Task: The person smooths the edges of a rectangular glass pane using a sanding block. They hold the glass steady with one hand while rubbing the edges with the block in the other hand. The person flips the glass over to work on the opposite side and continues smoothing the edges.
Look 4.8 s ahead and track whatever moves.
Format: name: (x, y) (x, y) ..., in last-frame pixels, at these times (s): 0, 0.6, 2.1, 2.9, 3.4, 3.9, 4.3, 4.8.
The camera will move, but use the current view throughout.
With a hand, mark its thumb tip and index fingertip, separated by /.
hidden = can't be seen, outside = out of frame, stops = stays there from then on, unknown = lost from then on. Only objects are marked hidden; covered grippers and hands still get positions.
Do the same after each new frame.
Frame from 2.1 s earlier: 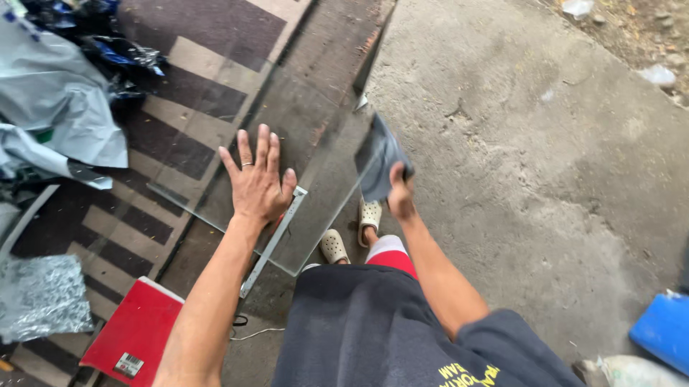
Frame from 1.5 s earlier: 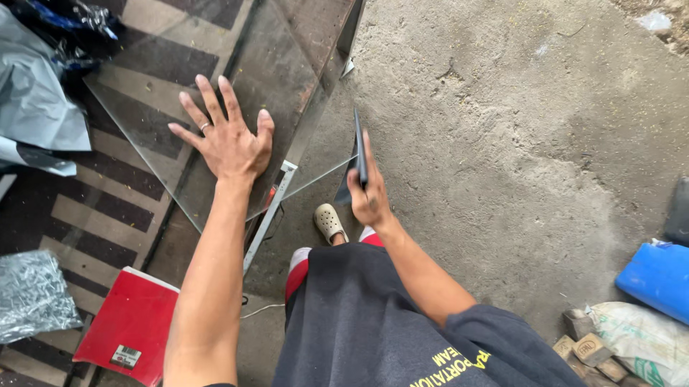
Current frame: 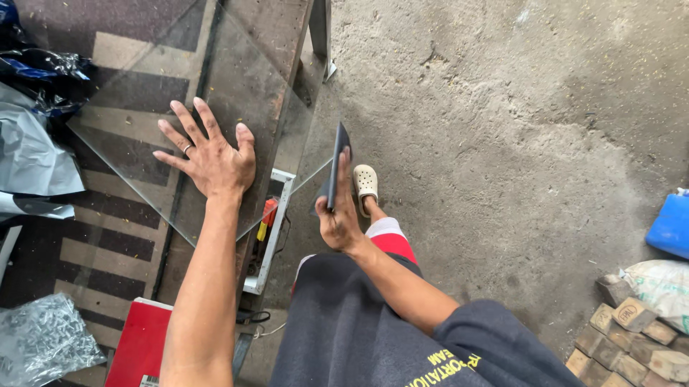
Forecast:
clear rectangular glass pane: (202, 118) (201, 117) (201, 154) (207, 131) (210, 125) (209, 127) (212, 127) (201, 132)
dark sandpaper-covered sanding block: (338, 163) (337, 153) (316, 160) (339, 71) (317, 186) (322, 102) (344, 67) (318, 93)
left hand: (242, 126)/(197, 98) (243, 129)/(197, 98) (209, 137)/(169, 110) (212, 141)/(160, 116) (211, 136)/(159, 110) (214, 139)/(163, 114) stops
right hand: (324, 180)/(347, 140) (329, 170)/(340, 130) (323, 202)/(297, 186) (328, 129)/(309, 103) (322, 196)/(301, 173) (324, 142)/(303, 119) (343, 103)/(326, 75) (338, 83)/(320, 82)

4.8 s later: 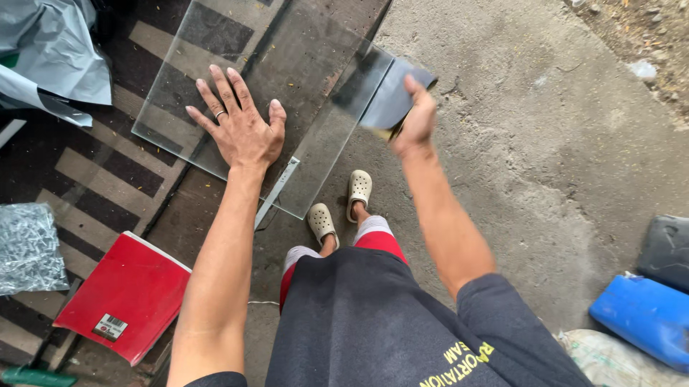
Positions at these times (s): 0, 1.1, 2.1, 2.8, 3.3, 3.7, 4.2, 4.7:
clear rectangular glass pane: (264, 97) (267, 97) (273, 96) (275, 96) (275, 89) (280, 89) (281, 73) (276, 92)
dark sandpaper-covered sanding block: (384, 94) (382, 82) (329, 179) (324, 174) (321, 173) (315, 205) (332, 167) (363, 106)
left hand: (274, 104)/(229, 71) (282, 108)/(240, 72) (287, 110)/(244, 71) (289, 107)/(246, 71) (289, 103)/(244, 66) (288, 101)/(244, 63) (290, 101)/(245, 61) (289, 110)/(244, 69)
right hand: (407, 91)/(388, 84) (435, 68)/(392, 68) (374, 171)/(346, 158) (360, 180)/(346, 167) (358, 179)/(345, 171) (360, 188)/(342, 175) (374, 164)/(354, 157) (403, 111)/(372, 110)

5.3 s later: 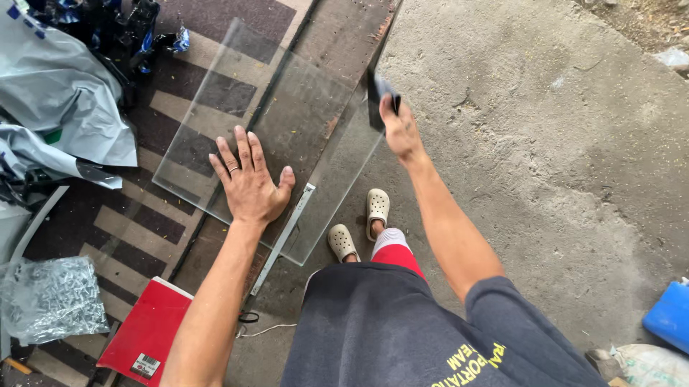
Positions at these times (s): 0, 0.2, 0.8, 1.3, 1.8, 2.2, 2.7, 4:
clear rectangular glass pane: (269, 145) (257, 156) (238, 150) (241, 149) (241, 149) (237, 150) (238, 152) (243, 151)
dark sandpaper-covered sanding block: (380, 99) (371, 159) (369, 171) (372, 189) (369, 193) (370, 176) (367, 197) (364, 196)
left hand: (286, 170)/(249, 134) (266, 177)/(240, 133) (287, 145)/(233, 121) stops
right hand: (389, 100)/(384, 116) (387, 165)/(377, 168) (347, 191)/(371, 158) (403, 188)/(373, 167) (392, 195)/(383, 177) (394, 178)/(384, 171) (383, 195)/(380, 192) (370, 213)/(381, 180)

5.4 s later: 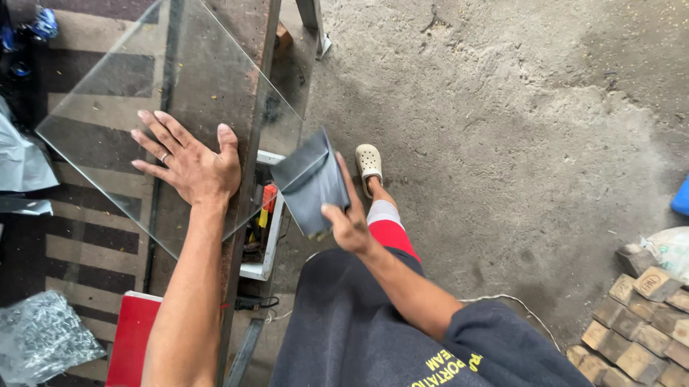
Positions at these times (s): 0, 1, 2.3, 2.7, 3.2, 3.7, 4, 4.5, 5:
clear rectangular glass pane: (181, 134) (182, 136) (197, 155) (188, 140) (187, 146) (185, 146) (180, 157) (197, 177) (202, 177)
dark sandpaper-covered sanding block: (312, 183) (309, 179) (366, 196) (309, 124) (306, 201) (303, 158) (303, 209) (305, 123) (319, 150)
left hand: (222, 126)/(152, 110) (224, 128)/(155, 112) (233, 163)/(185, 113) (204, 146)/(137, 129) (199, 139)/(136, 112) (201, 140)/(134, 115) (191, 127)/(123, 122) (223, 163)/(157, 144) (224, 159)/(158, 140)
right hand: (325, 203)/(334, 152) (322, 202)/(333, 147) (365, 230)/(364, 193) (329, 178)/(300, 160) (315, 208)/(285, 196) (322, 180)/(290, 167) (313, 217)/(284, 208) (319, 166)/(291, 149) (327, 187)/(305, 155)

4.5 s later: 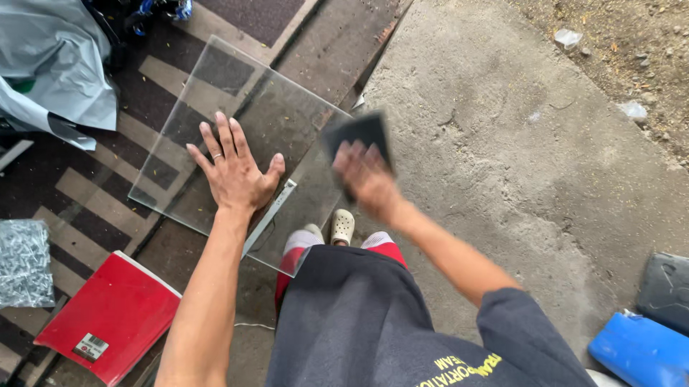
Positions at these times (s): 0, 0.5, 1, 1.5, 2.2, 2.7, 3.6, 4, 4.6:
dark sandpaper-covered sanding block: (358, 151) (361, 177) (338, 193) (383, 109) (379, 156) (372, 157) (372, 147) (373, 160) (372, 148)
right hand: (354, 191)/(339, 167) (353, 212)/(350, 176) (346, 218)/(324, 201) (396, 152)/(389, 106) (387, 171)/(385, 117) (385, 176)/(383, 123) stops

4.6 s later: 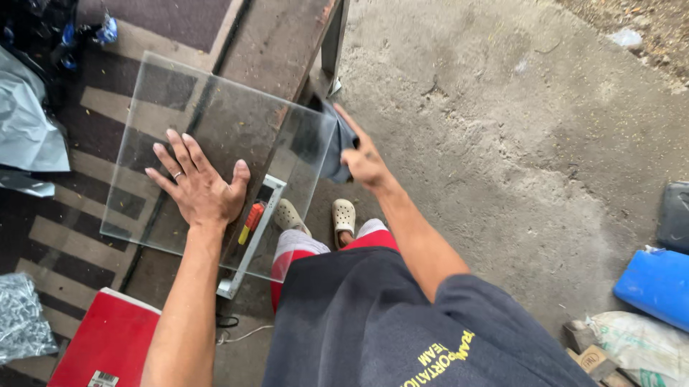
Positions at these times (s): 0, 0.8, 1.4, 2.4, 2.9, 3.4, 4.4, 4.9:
dark sandpaper-covered sanding block: (328, 140) (327, 123) (332, 159) (316, 135) (314, 134) (307, 148) (293, 226) (294, 226)
right hand: (348, 165)/(338, 115) (339, 166)/(344, 112) (346, 171)/(337, 130) (363, 119)/(327, 115) (363, 112)/(333, 107) (352, 117)/(315, 115) (330, 207)/(296, 205) (332, 226)/(301, 221)

